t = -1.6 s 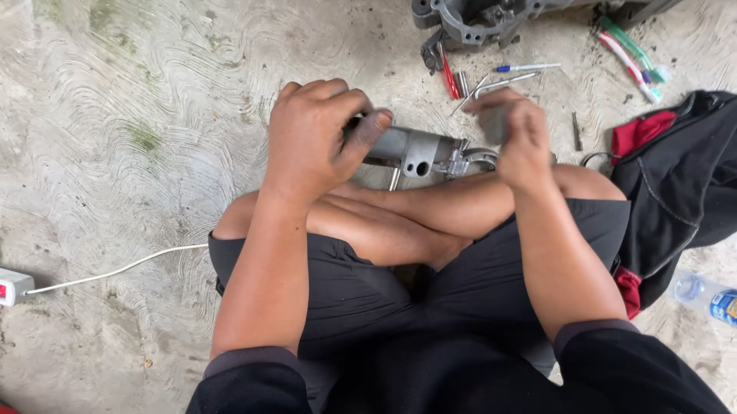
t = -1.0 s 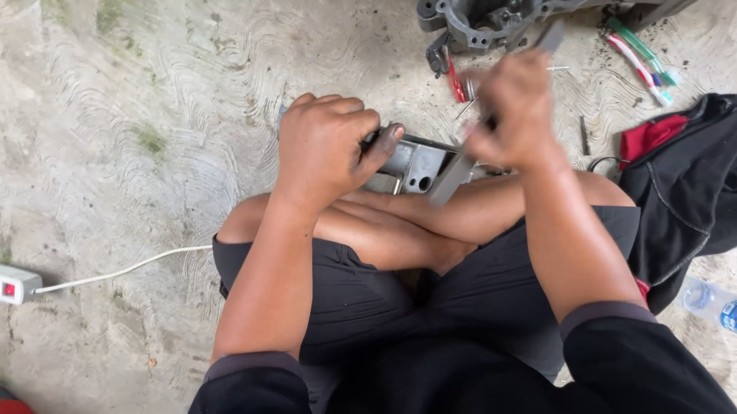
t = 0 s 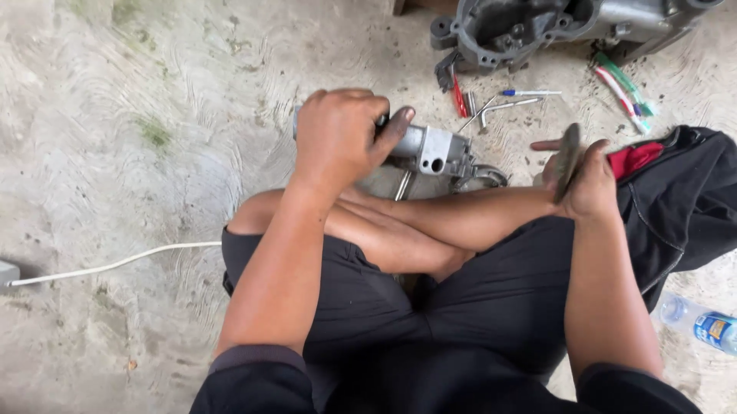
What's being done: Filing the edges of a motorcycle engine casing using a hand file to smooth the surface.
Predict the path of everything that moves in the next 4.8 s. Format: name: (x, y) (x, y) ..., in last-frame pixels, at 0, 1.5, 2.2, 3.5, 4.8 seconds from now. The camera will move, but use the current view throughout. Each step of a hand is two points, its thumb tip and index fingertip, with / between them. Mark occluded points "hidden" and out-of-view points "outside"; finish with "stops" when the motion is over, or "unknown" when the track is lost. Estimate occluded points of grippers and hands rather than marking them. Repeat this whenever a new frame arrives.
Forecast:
small silver engine casing half: (397, 144) (384, 129) (379, 124) (375, 126) (392, 124)
flat metal hand file: (567, 163) (420, 175) (403, 203) (406, 217) (454, 149)
left hand: (406, 109)/(366, 134) (374, 102)/(345, 91) (368, 95)/(338, 88) (382, 108)/(349, 107) (393, 139)/(366, 106)
right hand: (614, 142)/(539, 146) (411, 196)/(430, 144) (398, 220)/(402, 169) (407, 237)/(400, 180) (442, 158)/(457, 114)

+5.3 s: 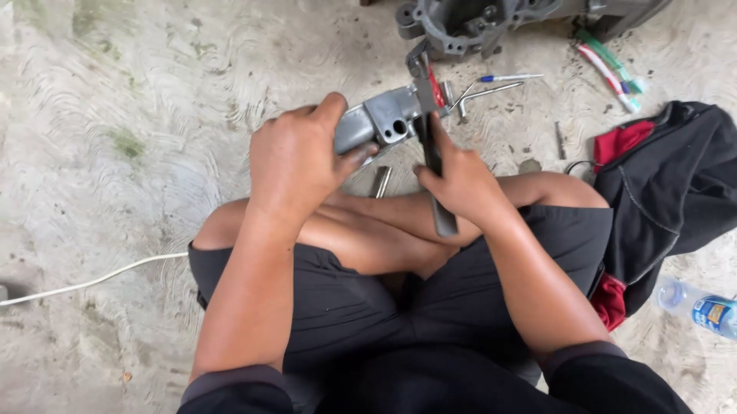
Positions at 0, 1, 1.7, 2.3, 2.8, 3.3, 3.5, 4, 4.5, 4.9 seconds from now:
small silver engine casing half: (363, 129) (345, 138) (349, 144) (342, 144) stops
flat metal hand file: (434, 158) (465, 165) (456, 164) (458, 165) (465, 156) (467, 157) (479, 156) (470, 174) (477, 172) (468, 173)
left hand: (364, 152)/(332, 123) (329, 159)/(317, 119) (336, 161)/(323, 116) (323, 167)/(329, 118) (320, 161)/(323, 112) (320, 155)/(318, 109) (320, 153)/(319, 112) (320, 155)/(321, 110) (319, 154)/(318, 112) (325, 156)/(319, 113)
right hand: (422, 172)/(438, 113) (450, 170)/(446, 134) (447, 174)/(442, 132) (439, 166)/(446, 130) (455, 169)/(458, 124) (457, 165)/(453, 130) (467, 162)/(463, 127) (457, 178)/(454, 138) (463, 182)/(455, 143) (455, 179)/(455, 144)

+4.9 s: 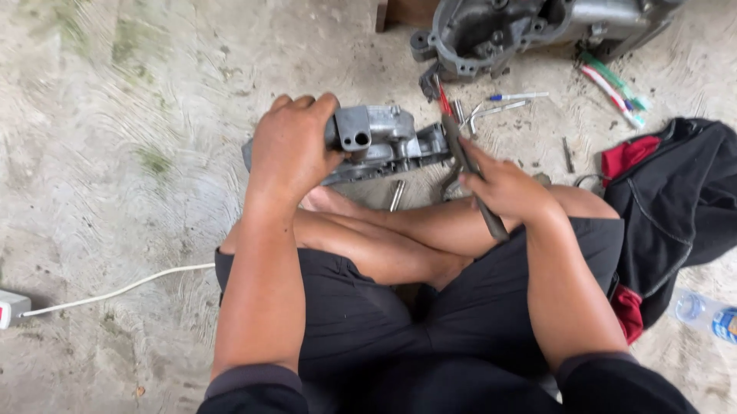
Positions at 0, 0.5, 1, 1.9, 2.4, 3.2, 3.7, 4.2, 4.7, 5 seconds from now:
small silver engine casing half: (349, 145) (347, 145) (346, 144) (356, 159) (370, 139) (361, 136) (359, 136) (360, 131) stops
flat metal hand file: (473, 177) (467, 175) (468, 176) (472, 179) (494, 164) (483, 177) (470, 158) (466, 170) (465, 176) (466, 163)
left hand: (333, 159)/(329, 117) (335, 158)/(328, 117) (357, 173)/(331, 125) (393, 169)/(385, 134) (376, 152)/(365, 118) (401, 165)/(405, 116) (414, 153)/(410, 118) (411, 149)/(411, 125) (420, 159)/(417, 126) (419, 165)/(419, 127)
right hand: (461, 182)/(460, 149) (457, 181)/(459, 142) (460, 180)/(458, 145) (460, 183)/(466, 141) (483, 170)/(487, 126) (466, 192)/(476, 138) (454, 173)/(469, 122) (454, 184)/(473, 132) (451, 184)/(473, 137) (449, 180)/(479, 130)

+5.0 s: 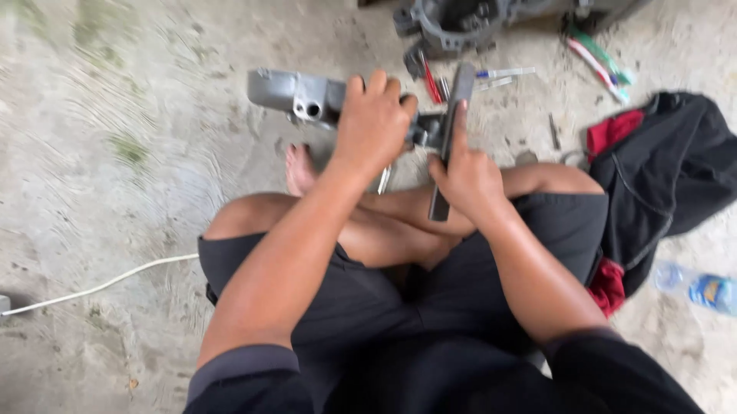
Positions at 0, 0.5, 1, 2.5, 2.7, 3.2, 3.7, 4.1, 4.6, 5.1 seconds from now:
small silver engine casing half: (346, 109) (345, 103) (347, 108) (349, 109) (346, 105) (350, 112) (358, 117) (359, 120) stops
flat metal hand file: (451, 141) (454, 148) (455, 135) (442, 162) (444, 160) (443, 172) (423, 173) (411, 160) (397, 163) (397, 152)
left hand: (404, 144)/(404, 104) (403, 122)/(402, 106) (403, 131)/(403, 105) (407, 118)/(408, 99) (404, 104)/(407, 94) (343, 110)/(361, 54) (349, 124)/(327, 102) (352, 132)/(334, 110) stops
right hand: (435, 159)/(464, 107) (430, 173)/(471, 107) (430, 165)/(471, 96) (423, 190)/(441, 128) (430, 185)/(444, 126) (429, 196)/(448, 136) (414, 201)/(429, 144) (396, 180)/(423, 114) (390, 202)/(404, 136) (378, 194)/(398, 122)

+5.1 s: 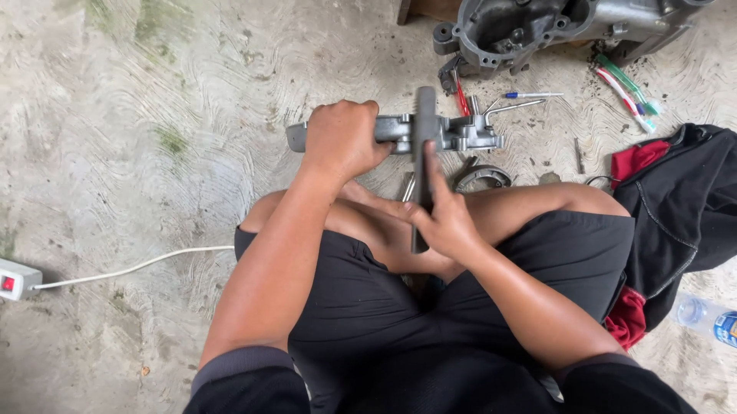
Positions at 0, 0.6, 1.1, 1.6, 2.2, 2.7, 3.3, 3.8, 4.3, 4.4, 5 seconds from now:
left hand: (382, 148)/(367, 129) (381, 150)/(365, 128) (388, 151)/(378, 118) (385, 148)/(369, 124) stops
right hand: (401, 208)/(426, 141) (406, 207)/(430, 146) (413, 191)/(444, 130) (405, 204)/(425, 138) (406, 198)/(438, 139) (405, 208)/(414, 144) (414, 194)/(444, 133) (406, 208)/(421, 148) (411, 204)/(432, 142) (411, 201)/(441, 139) (411, 208)/(431, 145)

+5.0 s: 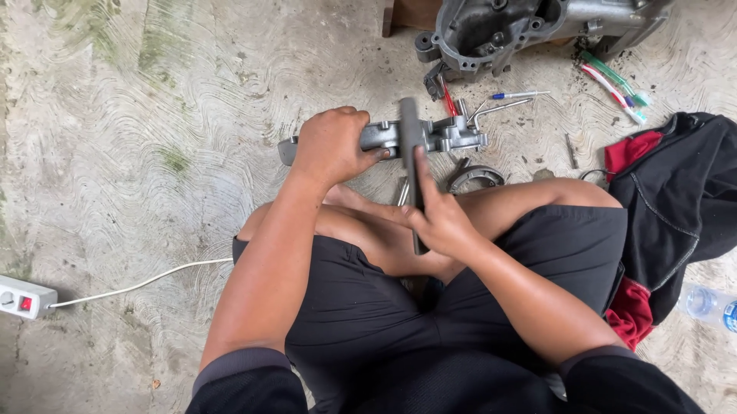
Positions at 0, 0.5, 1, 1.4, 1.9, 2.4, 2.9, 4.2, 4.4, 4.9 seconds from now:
left hand: (378, 156)/(360, 136) (379, 157)/(360, 137) (377, 157)/(360, 137) (377, 157)/(358, 138) (376, 158)/(358, 141) (373, 158)/(356, 140) (374, 155)/(358, 137) (376, 158)/(366, 132) (371, 162)/(367, 136) (361, 176)/(342, 139)
right hand: (406, 212)/(421, 149) (413, 205)/(432, 144) (412, 200)/(431, 141) (411, 202)/(429, 142) (408, 204)/(431, 142) (398, 212)/(417, 147) (400, 217)/(414, 154) (395, 211)/(417, 146) (388, 221)/(407, 153) (395, 214)/(397, 166)

